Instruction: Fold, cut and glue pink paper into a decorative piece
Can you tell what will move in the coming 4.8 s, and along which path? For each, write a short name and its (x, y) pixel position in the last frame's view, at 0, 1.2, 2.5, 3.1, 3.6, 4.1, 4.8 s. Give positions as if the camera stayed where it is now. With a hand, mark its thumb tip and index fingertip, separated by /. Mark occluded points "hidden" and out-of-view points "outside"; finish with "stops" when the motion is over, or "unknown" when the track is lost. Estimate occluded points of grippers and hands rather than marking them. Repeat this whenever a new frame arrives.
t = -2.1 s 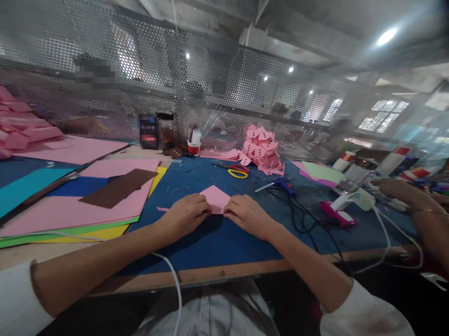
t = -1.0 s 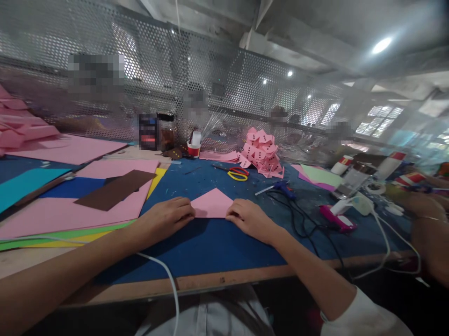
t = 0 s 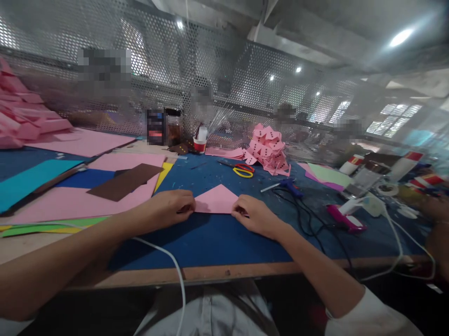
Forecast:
left hand: (189, 208)/(190, 213) (183, 212)/(189, 215) (186, 210)/(184, 212) (204, 213)/(205, 212) (212, 210)/(210, 213) stops
right hand: (235, 213)/(235, 214) (236, 214)/(235, 215) (235, 213)/(234, 214) (234, 214)/(234, 214) (233, 214)/(233, 214) (222, 213)/(224, 214) (233, 215)/(234, 215)

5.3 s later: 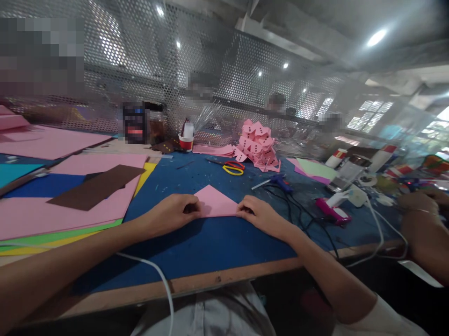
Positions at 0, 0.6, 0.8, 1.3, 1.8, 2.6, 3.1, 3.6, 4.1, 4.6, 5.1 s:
right hand: (237, 214)/(238, 215) (244, 212)/(245, 214) (245, 212)/(246, 213) (246, 212)/(249, 214) stops

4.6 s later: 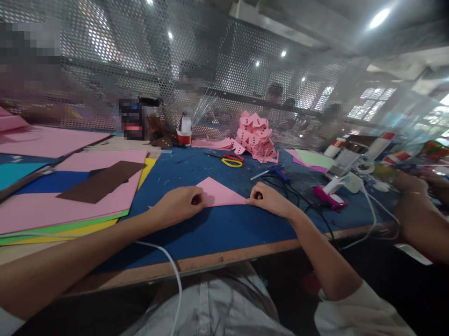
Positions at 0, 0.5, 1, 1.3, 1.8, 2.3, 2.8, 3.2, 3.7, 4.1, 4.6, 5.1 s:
left hand: (204, 201)/(197, 205) (204, 202)/(204, 202) (206, 203)/(204, 203) (206, 203)/(205, 203) (204, 202)/(203, 203) (207, 201)/(202, 204) (212, 198)/(204, 204) (212, 199)/(206, 202) (212, 199)/(205, 202) (216, 200)/(205, 203) stops
right hand: (245, 201)/(252, 202) (247, 200)/(250, 200) (256, 186)/(251, 187) (226, 195)/(226, 195) (220, 203)/(225, 203) (220, 203)/(225, 203) (219, 204)/(225, 201) (218, 204)/(224, 201) (223, 204)/(224, 201) (231, 201)/(231, 200) (232, 203)/(230, 201) (238, 201)/(235, 199)

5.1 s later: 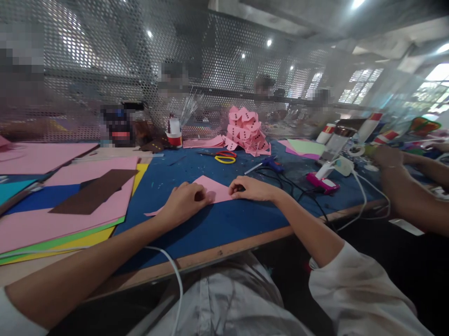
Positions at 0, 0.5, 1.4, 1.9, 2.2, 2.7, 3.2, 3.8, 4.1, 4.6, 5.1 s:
pink paper triangle: (210, 189) (211, 190) (202, 187) (196, 192) (195, 193) stops
left hand: (212, 197)/(201, 202) (211, 196)/(201, 202) (197, 203)/(200, 204) (186, 205)/(182, 208) (177, 209)/(179, 209) (169, 210)/(171, 210) (165, 210)/(166, 210) (166, 210)/(163, 208) (166, 210)/(163, 209) (164, 207)/(173, 212) (177, 220)/(182, 213)
right hand: (234, 197)/(231, 195) (244, 195)/(234, 193) (205, 202)/(206, 201) (200, 204)/(201, 202) (196, 205)/(198, 204) (190, 206)/(194, 206) (191, 204)/(198, 203) stops

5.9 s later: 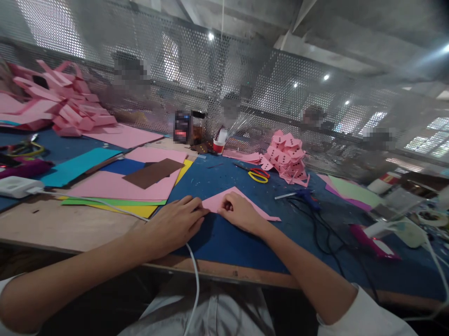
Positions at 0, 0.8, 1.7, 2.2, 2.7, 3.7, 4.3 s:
pink paper triangle: (222, 200) (220, 201) (221, 202) (223, 201) (223, 200) (232, 202) (232, 205)
left hand: (202, 218)/(209, 214) (197, 215)/(199, 215) (195, 216)/(196, 212) (196, 216)/(196, 213) (195, 215)/(194, 213) (210, 208)/(211, 211) (209, 210)/(209, 216)
right hand: (221, 209)/(224, 211) (226, 211)/(221, 210) (232, 213)/(222, 210) (232, 211)/(226, 206) (241, 214)/(227, 208) (244, 215)/(243, 216) (244, 218)/(243, 219)

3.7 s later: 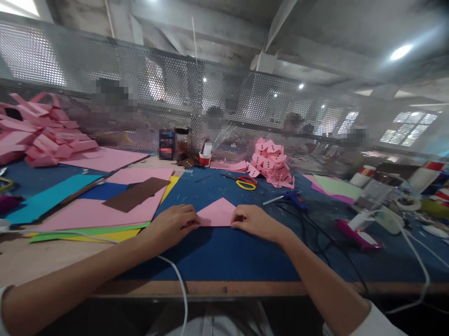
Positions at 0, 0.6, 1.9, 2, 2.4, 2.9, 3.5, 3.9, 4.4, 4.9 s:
left hand: (198, 223)/(199, 226) (196, 225)/(197, 232) (192, 226)/(189, 227) (191, 226)/(188, 227) (192, 224)/(186, 226) (189, 223)/(185, 226) (187, 224)/(182, 225) (187, 224)/(181, 225) (188, 225)/(188, 224) (186, 224)/(189, 230)
right hand: (233, 225)/(232, 226) (233, 229)/(233, 230) (245, 229)/(244, 229) (245, 229)/(245, 229) (247, 229)/(247, 228) (249, 227)/(249, 227) (251, 228)/(250, 225) (251, 228)/(251, 226) (254, 226)/(249, 227) (249, 225)/(248, 227)

